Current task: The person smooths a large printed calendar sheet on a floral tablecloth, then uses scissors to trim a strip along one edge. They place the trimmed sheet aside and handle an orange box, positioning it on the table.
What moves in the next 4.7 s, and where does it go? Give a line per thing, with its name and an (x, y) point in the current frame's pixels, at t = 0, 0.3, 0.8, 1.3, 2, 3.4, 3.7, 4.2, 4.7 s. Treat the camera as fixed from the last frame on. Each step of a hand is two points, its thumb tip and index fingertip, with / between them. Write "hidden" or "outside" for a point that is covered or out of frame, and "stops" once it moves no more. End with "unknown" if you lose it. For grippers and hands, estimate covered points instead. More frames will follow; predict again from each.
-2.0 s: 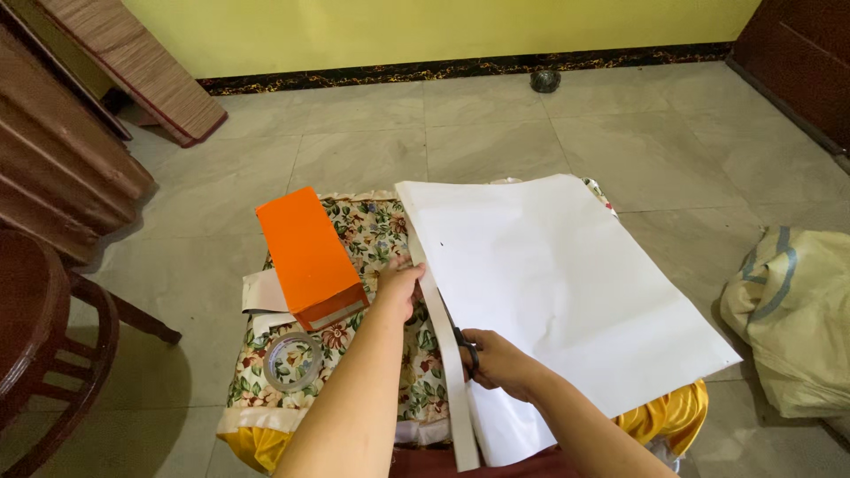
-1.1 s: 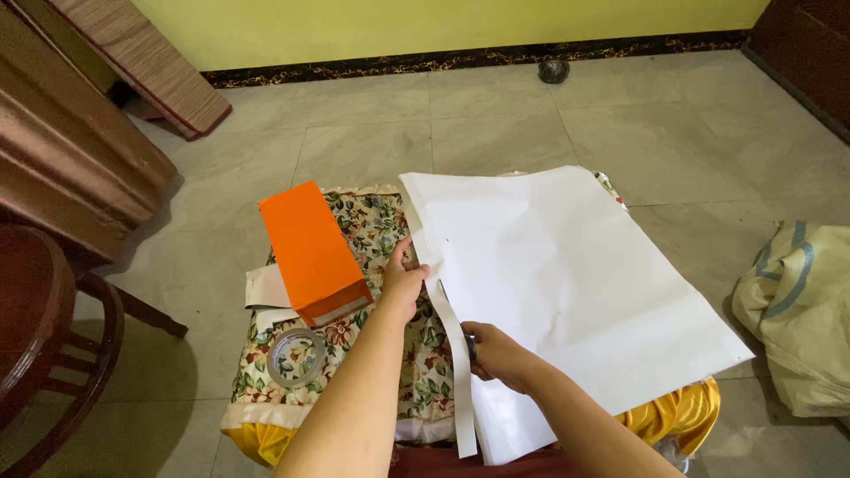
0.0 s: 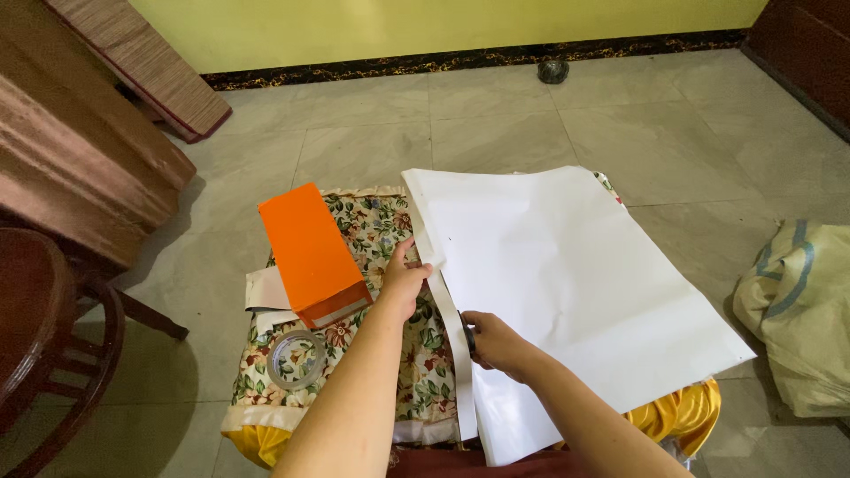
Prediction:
black-handled scissors: (465, 325) (466, 318) (463, 311) (457, 303) (466, 309) (457, 295) (456, 288) (456, 282) (459, 273)
left hand: (431, 270)/(417, 239) (435, 270)/(420, 240) (438, 269)/(424, 241) (426, 243)/(420, 235) (426, 246)/(415, 234) (430, 247)/(419, 234) (431, 247)/(421, 233) (436, 246)/(424, 230) (439, 244)/(426, 228)
right hand: (460, 340)/(446, 332) (460, 331)/(446, 324) (455, 322)/(445, 319) (454, 323)/(453, 330) (460, 325)/(442, 311) (455, 310)/(446, 310) (454, 303)/(445, 300) (461, 298)/(449, 298) (460, 288)/(452, 288)

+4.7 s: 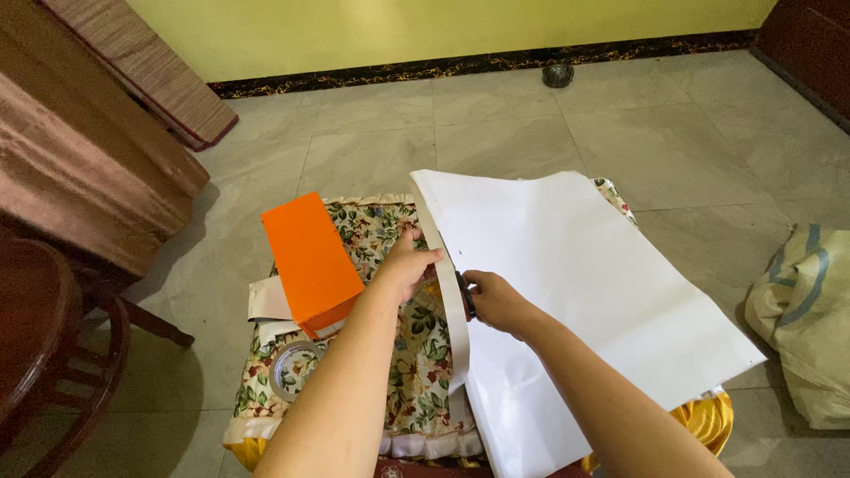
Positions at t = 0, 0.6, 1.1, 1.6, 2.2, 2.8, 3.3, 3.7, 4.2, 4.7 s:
black-handled scissors: (461, 281) (460, 272) (460, 269) (456, 264) (458, 260) (456, 261) (454, 258) (456, 250) (453, 247) (453, 242)
white paper strip: (456, 319) (457, 318) (453, 312) (448, 311) (440, 305) (444, 305) (440, 302) stops
left hand: (441, 252)/(428, 235) (443, 255)/(432, 237) (430, 224)/(428, 223) (431, 226)/(428, 223) (440, 239)/(435, 233) (426, 219)/(424, 228) (430, 220)/(428, 228) (434, 220)/(430, 228) (430, 207)/(430, 214) (433, 209)/(432, 218)
right hand: (461, 297)/(454, 297) (459, 289)/(450, 288) (453, 288)/(444, 281) (450, 278)/(452, 286) (448, 277)/(456, 284) (460, 285)/(444, 281) (448, 276)/(452, 283) (453, 269)/(454, 275) (453, 267)/(448, 269) (457, 263)/(449, 265)

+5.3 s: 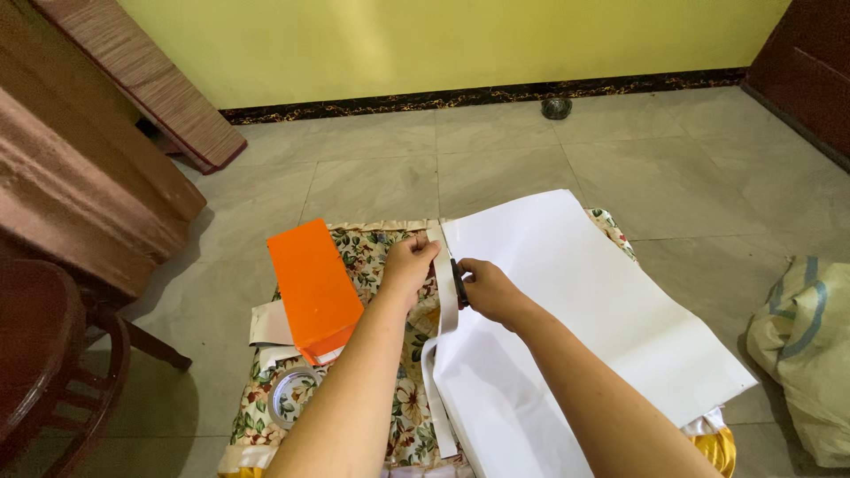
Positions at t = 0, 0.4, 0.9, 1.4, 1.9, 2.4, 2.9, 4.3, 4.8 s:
black-handled scissors: (454, 268) (463, 277) (474, 277) (558, 264) (578, 268) (591, 277) (521, 307) (534, 301) (538, 308)
white paper strip: (446, 324) (430, 322) (424, 331) (502, 314) (496, 340) (493, 325) (475, 370) (475, 376) (455, 379)
left hand: (438, 242)/(437, 252) (424, 249)/(421, 251) (448, 249)/(446, 251) (486, 380)/(487, 340) (477, 369)/(481, 359) (485, 341)/(482, 348) (476, 338)/(489, 318) (484, 340)/(476, 339) (459, 366)/(473, 369)
right hand: (457, 286)/(448, 284) (447, 299)/(463, 304) (452, 308)/(460, 294) (520, 279)/(538, 265) (537, 281)/(557, 267) (550, 296)/(568, 282) (479, 340)/(504, 306) (490, 327)/(502, 320) (492, 335)/(504, 339)

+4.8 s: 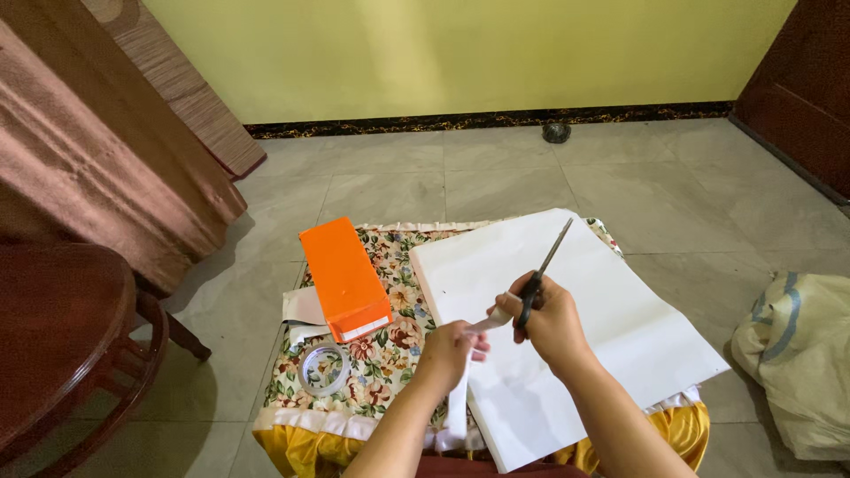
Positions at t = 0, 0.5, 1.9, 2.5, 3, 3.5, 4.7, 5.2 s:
black-handled scissors: (539, 274) (499, 323) (502, 306) (500, 307) (475, 318) (419, 329) (273, 353) (302, 361)
white paper strip: (469, 337) (463, 339) (472, 328) (465, 334) (453, 353) (406, 349) (300, 328) (291, 326)
left hand: (471, 332)/(483, 336) (450, 310)/(466, 294) (455, 316)/(476, 322) (467, 336)/(470, 336) (450, 354)/(460, 352) (413, 358)/(416, 353) (317, 337)/(314, 333) (321, 337)/(318, 337)
right hand: (502, 296)/(511, 300) (471, 349)/(483, 348) (477, 336)/(485, 325) (475, 334)/(487, 326) (463, 348)/(474, 341) (425, 360)/(439, 348) (343, 381)/(346, 371) (369, 393)/(370, 384)

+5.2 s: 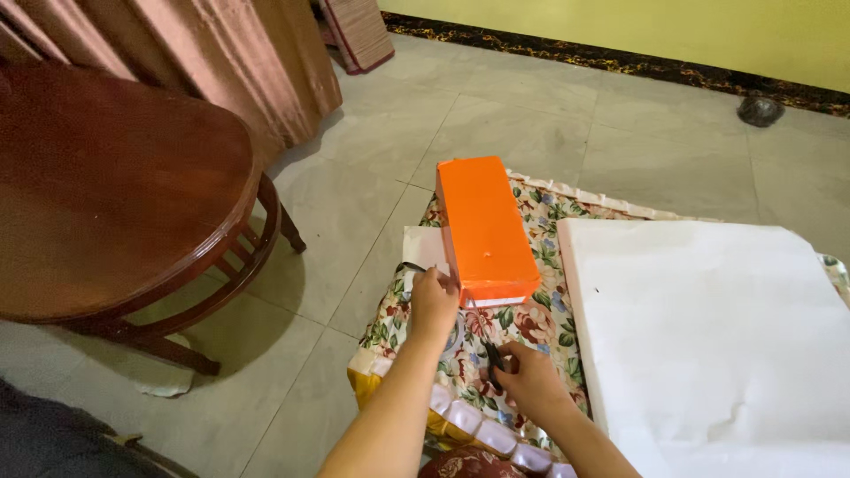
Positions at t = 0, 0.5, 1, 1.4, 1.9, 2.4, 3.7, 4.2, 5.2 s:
large calendar sheet with white back: (717, 348) (717, 348) (717, 348) (717, 348) (711, 367) (667, 332) (686, 259) (678, 250) (830, 300)
black-handled scissors: (490, 349) (564, 387) (559, 386) (547, 360) (565, 396) stops
white paper strip: (444, 275) (482, 285) stops
left hand: (448, 284)/(444, 283) (546, 370)/(535, 357) (523, 382)/(522, 360) (519, 367)/(518, 342) outside/(680, 459) outside/(635, 428) (648, 172)/(682, 213) (643, 183)/(651, 177) (811, 260)/(840, 225)
right hand: (495, 372)/(494, 359) (542, 396)/(558, 386) (538, 397)/(549, 386) (701, 420)/(716, 418) outside (780, 448)/(825, 460) (682, 364)/(673, 315) (669, 411)/(722, 337) outside

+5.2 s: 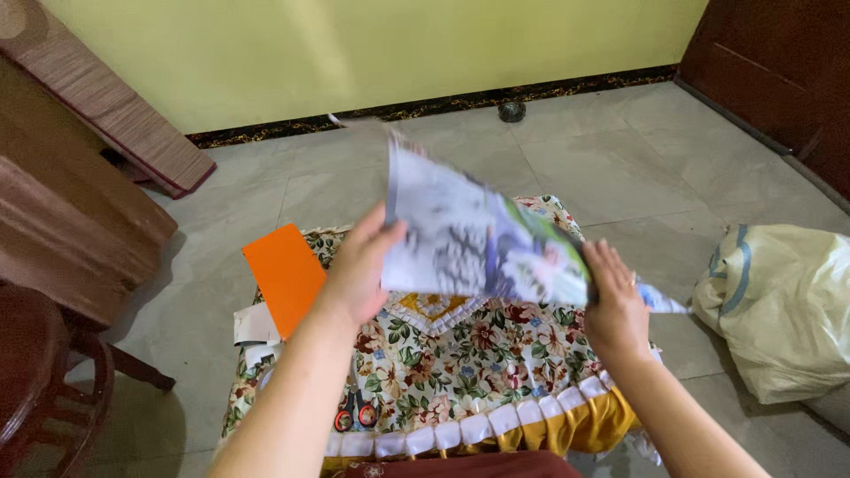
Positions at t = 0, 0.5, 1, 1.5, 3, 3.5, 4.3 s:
large calendar sheet with white back: (485, 236) (484, 298) (480, 305) (474, 306) (474, 306) (474, 306) (483, 308)
orange box: (294, 281) (294, 281) (294, 281) (277, 269) (450, 269) (469, 267) (471, 271)
left hand: (401, 228)/(412, 199) (382, 385)/(389, 369) (369, 387)/(356, 372) (287, 320)/(265, 323) (446, 333)/(433, 319) (468, 334)/(452, 316) (371, 352)/(348, 343)
right hand: (594, 278)/(588, 245) (542, 383)/(517, 347) (527, 411)/(513, 366) (422, 342)/(432, 327) (493, 335)/(499, 334) (515, 331)/(525, 328) (506, 331)/(523, 311)

